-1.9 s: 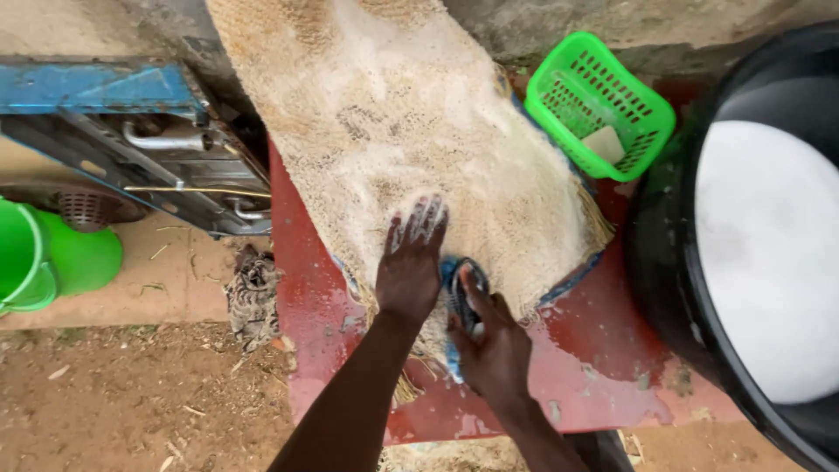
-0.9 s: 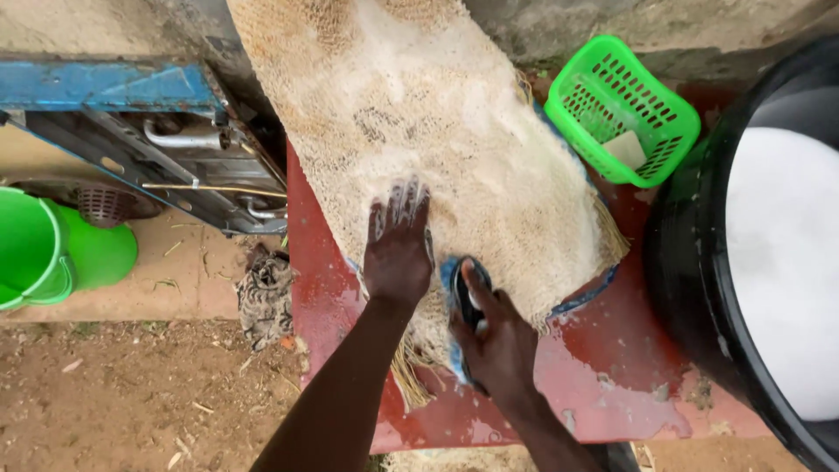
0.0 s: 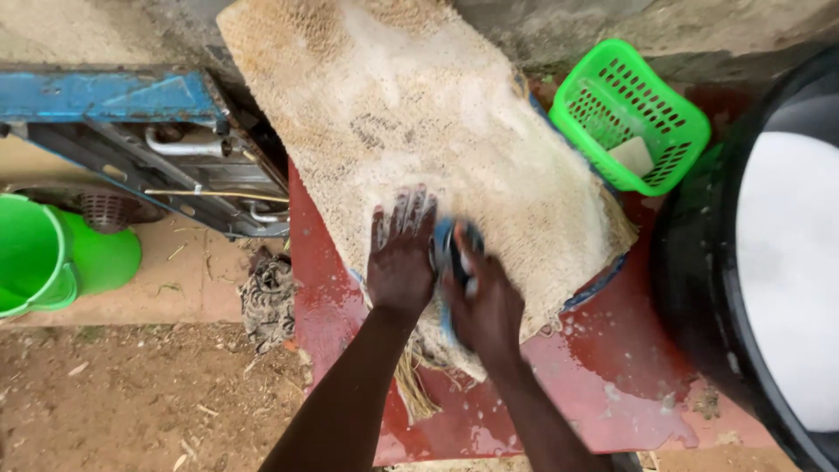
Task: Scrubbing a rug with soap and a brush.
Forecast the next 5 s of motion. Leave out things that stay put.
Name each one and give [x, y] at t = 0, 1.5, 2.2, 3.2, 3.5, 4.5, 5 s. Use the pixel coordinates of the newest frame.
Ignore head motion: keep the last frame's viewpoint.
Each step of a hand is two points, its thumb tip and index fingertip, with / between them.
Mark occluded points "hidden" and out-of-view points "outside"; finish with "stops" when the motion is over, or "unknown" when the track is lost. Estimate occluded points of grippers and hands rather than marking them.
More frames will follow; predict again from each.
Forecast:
beige woven rug: [427, 170] [422, 172] [418, 170] [425, 168] [422, 180] [425, 226] [418, 264]
black scrub brush with blue bristles: [458, 275] [457, 188] [459, 249] [474, 174] [469, 169] [470, 243] [451, 265]
left hand: [429, 242]/[430, 195] [428, 246]/[431, 210] [422, 243]/[427, 204] [430, 249]/[433, 205] [429, 239]/[427, 196] [466, 310]/[431, 277] [494, 355]/[442, 319]
right hand: [449, 278]/[465, 232] [439, 185]/[458, 137] [447, 253]/[462, 201] [460, 174]/[477, 128] [454, 164]/[477, 110] [454, 247]/[481, 185] [438, 282]/[434, 211]

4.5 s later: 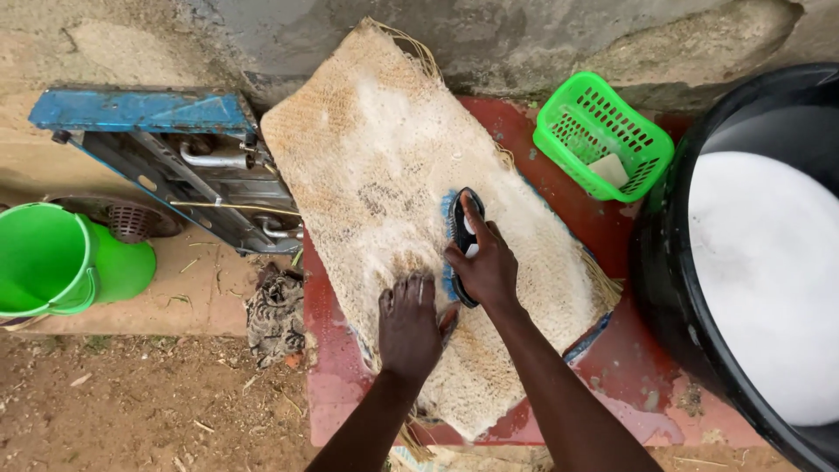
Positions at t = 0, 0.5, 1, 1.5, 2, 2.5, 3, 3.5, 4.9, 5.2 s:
beige woven rug: [422, 229] [415, 265] [420, 265] [407, 265] [411, 262] [434, 256] [447, 253] stops
black scrub brush with blue bristles: [461, 246] [443, 263] [513, 243] [516, 229] [546, 235] [561, 209] [570, 256] [562, 262] [536, 240] [484, 208]
left hand: [456, 305]/[426, 276] [481, 351]/[435, 316] [449, 305]/[425, 291] [301, 246]/[280, 259] [276, 230]/[280, 237] [339, 278]/[286, 271] [456, 257]/[427, 218] [477, 268]/[475, 231] [550, 248]/[551, 205] [499, 215]/[495, 176]
right hand: [447, 250]/[471, 195] [431, 278]/[429, 215] [502, 240]/[530, 201] [506, 234]/[538, 208] [526, 247]/[568, 229] [546, 219]/[589, 183] [559, 238]/[596, 224] [551, 250]/[604, 243] [575, 268]/[584, 247] [577, 268]/[581, 248]

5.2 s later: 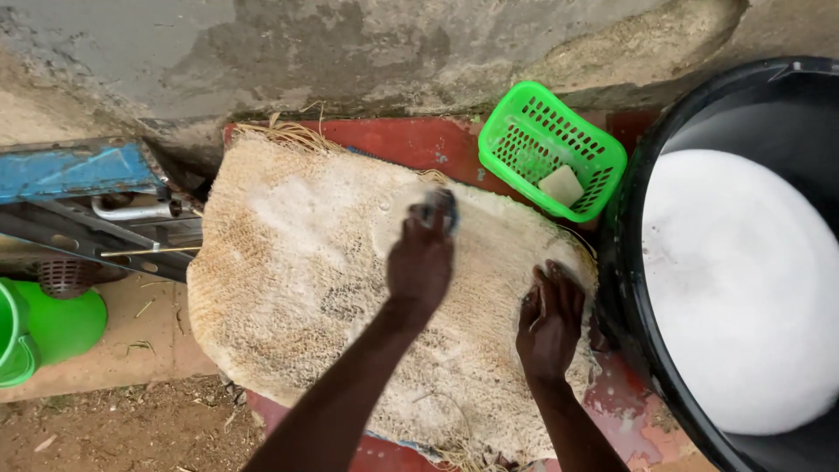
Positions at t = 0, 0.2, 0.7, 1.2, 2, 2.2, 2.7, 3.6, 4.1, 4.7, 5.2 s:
black scrub brush with blue bristles: [430, 233] [366, 215] [480, 244] [457, 228] [522, 247] [510, 245] [354, 192] [443, 277] [306, 232] [456, 355] [335, 335]
left hand: [448, 239]/[438, 198] [385, 221]/[366, 170] [494, 252]/[494, 210] [476, 236]/[466, 189] [540, 247]/[533, 204] [525, 243]/[517, 201] [374, 197]/[355, 148] [456, 283]/[455, 242] [331, 235]/[299, 185] [469, 363]/[466, 313] [358, 337]/[331, 292]

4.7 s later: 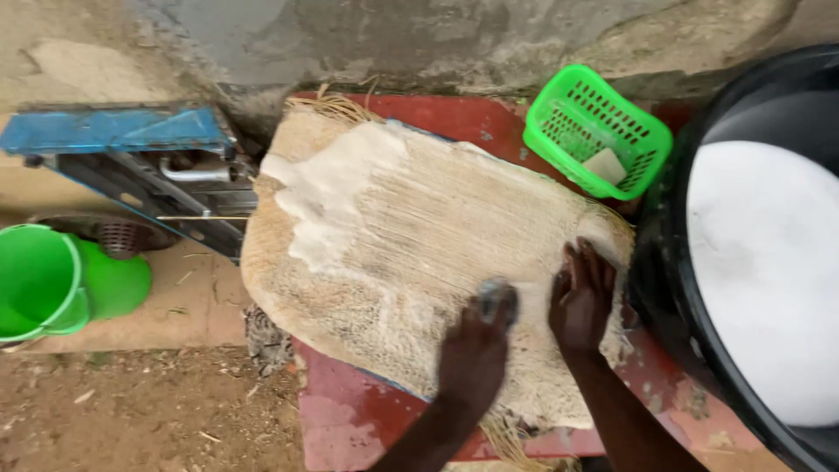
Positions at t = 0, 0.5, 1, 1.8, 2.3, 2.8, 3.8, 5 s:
beige woven rug: [430, 265] [430, 265] [430, 265] [430, 265] [430, 265] [430, 265] [441, 259] [518, 304]
black scrub brush with blue bristles: [488, 325] [377, 293] [459, 292] [469, 271] [373, 227] [493, 233] [355, 164] [432, 229]
left hand: [500, 333]/[501, 286] [397, 297]/[376, 250] [480, 304]/[473, 253] [484, 277]/[485, 232] [394, 229]/[388, 183] [509, 240]/[513, 191] [373, 173]/[358, 120] [455, 236]/[434, 184]
right hand: [567, 270]/[569, 244] [570, 269]/[572, 243] [569, 268]/[569, 244] [567, 271]/[568, 246] [567, 273]/[568, 246] [569, 269]/[570, 244] [579, 292]/[621, 275] [688, 221]/[717, 198]

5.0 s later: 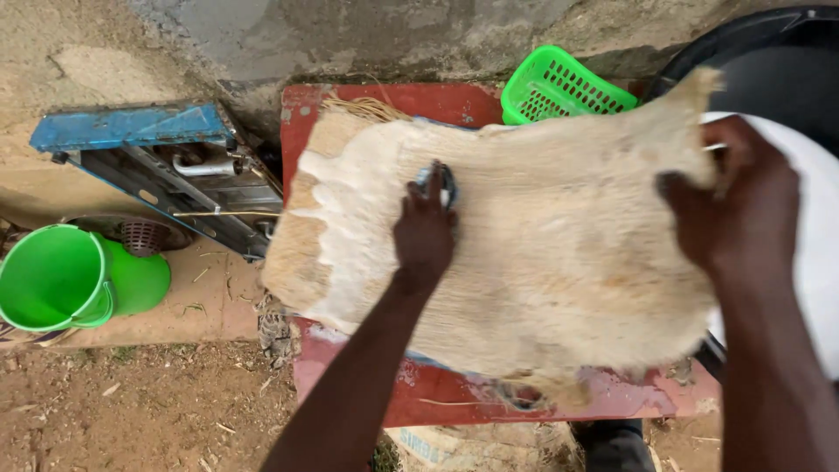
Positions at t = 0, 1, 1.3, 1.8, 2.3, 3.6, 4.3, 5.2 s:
black scrub brush with blue bristles: [433, 207] [480, 214] [499, 216] [468, 204] [407, 188] [359, 130] [386, 144] [367, 232]
left hand: [454, 214]/[433, 165] [502, 217]/[482, 171] [513, 217]/[504, 171] [478, 209]/[475, 166] [428, 194]/[416, 146] [380, 137]/[360, 85] [407, 149]/[384, 103] [389, 236]/[365, 186]
right hand: [662, 179]/[687, 156] [548, 219]/[562, 204] [559, 208]/[590, 179] [543, 218]/[561, 189] [541, 225]/[560, 186] [533, 221]/[551, 187] [533, 223]/[549, 188] [540, 219]/[552, 188]

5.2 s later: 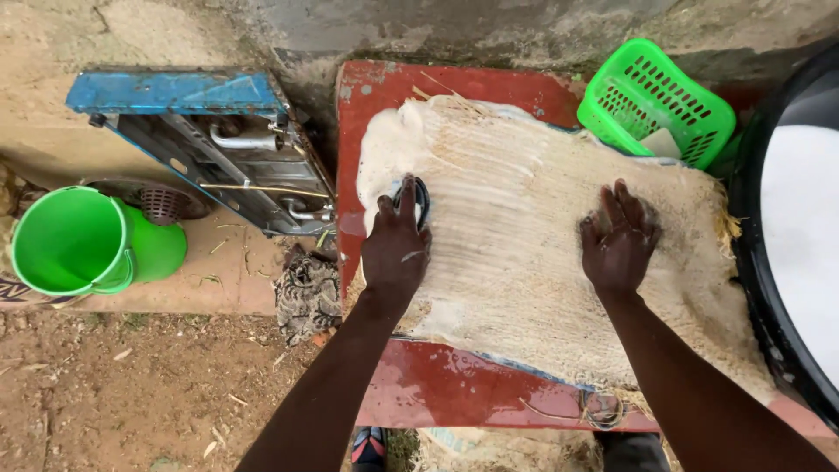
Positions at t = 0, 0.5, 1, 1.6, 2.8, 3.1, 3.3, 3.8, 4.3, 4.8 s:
black scrub brush with blue bristles: [405, 223] [401, 210] [453, 291] [454, 255] [496, 196] [374, 159] [371, 154] [423, 153] [402, 185] [517, 223]
left hand: [427, 229]/[407, 174] [424, 222]/[402, 169] [472, 305]/[462, 254] [467, 267]/[464, 219] [504, 203]/[512, 154] [399, 161]/[388, 105] [394, 153]/[376, 96] [440, 149]/[428, 97] [418, 169]/[378, 129] [508, 213]/[502, 177]
right hand: [586, 222]/[603, 190] [537, 257]/[561, 220] [534, 260]/[559, 223] [536, 257]/[559, 219] [533, 260]/[555, 221] [535, 261]/[555, 225] [536, 261]/[554, 223] [533, 262]/[549, 224] [533, 259]/[550, 221] [507, 253]/[520, 210]

